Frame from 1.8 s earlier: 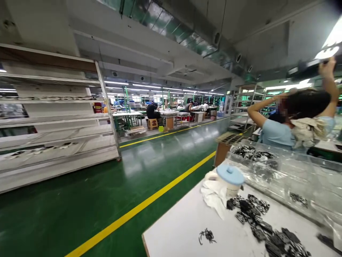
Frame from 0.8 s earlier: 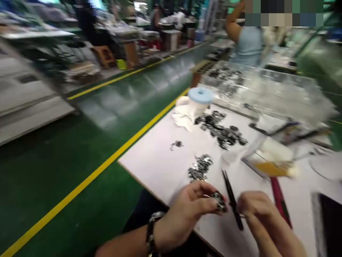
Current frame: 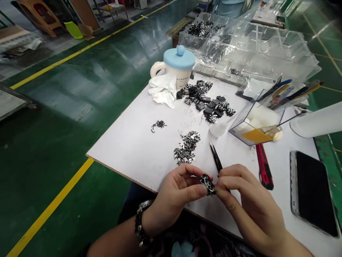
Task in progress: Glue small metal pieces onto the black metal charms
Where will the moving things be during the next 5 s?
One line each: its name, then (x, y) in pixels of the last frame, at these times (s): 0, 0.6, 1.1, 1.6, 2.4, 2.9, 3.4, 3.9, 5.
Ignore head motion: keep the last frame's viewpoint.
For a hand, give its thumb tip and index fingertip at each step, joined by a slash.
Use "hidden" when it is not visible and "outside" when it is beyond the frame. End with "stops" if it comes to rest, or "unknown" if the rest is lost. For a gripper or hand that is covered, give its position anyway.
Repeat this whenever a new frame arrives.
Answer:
black charm with silver pattern: (207, 185) (207, 183) (207, 184) (206, 184) (209, 193) (209, 192) (208, 189) (208, 189) (206, 187)
right hand: (222, 190)/(218, 193) (224, 190)/(219, 192) (226, 191)/(219, 190) (223, 189)/(217, 190) (221, 199)/(220, 202) (223, 198)/(222, 201) (222, 195)/(220, 198) (220, 194)/(218, 197) (219, 195)/(215, 196)

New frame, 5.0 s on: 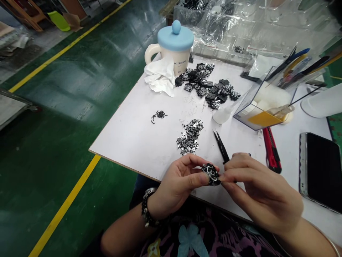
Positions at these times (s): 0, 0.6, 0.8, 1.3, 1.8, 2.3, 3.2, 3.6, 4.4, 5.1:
right hand: (225, 181)/(221, 182) (224, 179)/(222, 180) (223, 179)/(221, 181) (225, 180)/(224, 182) (225, 179)/(223, 180) (224, 181)/(220, 182) (225, 174)/(220, 164) (224, 174)/(219, 174) (227, 175)/(224, 179) (227, 175)/(225, 179)

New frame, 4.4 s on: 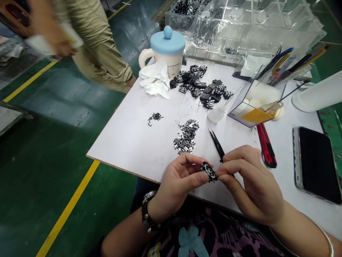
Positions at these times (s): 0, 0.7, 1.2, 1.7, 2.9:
right hand: (222, 172)/(219, 176) (223, 171)/(221, 176) (219, 167)/(221, 177) (219, 168)/(220, 177) (235, 159)/(233, 167)

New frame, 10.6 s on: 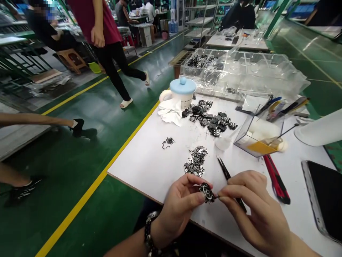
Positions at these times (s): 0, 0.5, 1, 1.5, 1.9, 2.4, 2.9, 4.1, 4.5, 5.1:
black charm with silver pattern: (207, 192) (208, 192) (207, 191) (202, 188) (205, 193) (210, 200) (212, 197) (213, 197) (212, 193) (213, 193)
left hand: (207, 196)/(204, 185) (210, 195)/(205, 185) (209, 194)/(204, 184) (204, 188)/(201, 182) (203, 193)/(202, 178) (203, 206)/(213, 191) (206, 200)/(214, 196) (217, 208)/(213, 195) (215, 195)/(207, 188) (216, 198)/(208, 191)
right hand: (226, 193)/(222, 197) (223, 194)/(218, 198) (221, 193)/(217, 196) (221, 199)/(211, 195) (214, 200)/(206, 179) (215, 202)/(206, 191) (215, 198)/(206, 191) (219, 193)/(221, 199) (237, 155)/(243, 145) (226, 146)/(240, 146)

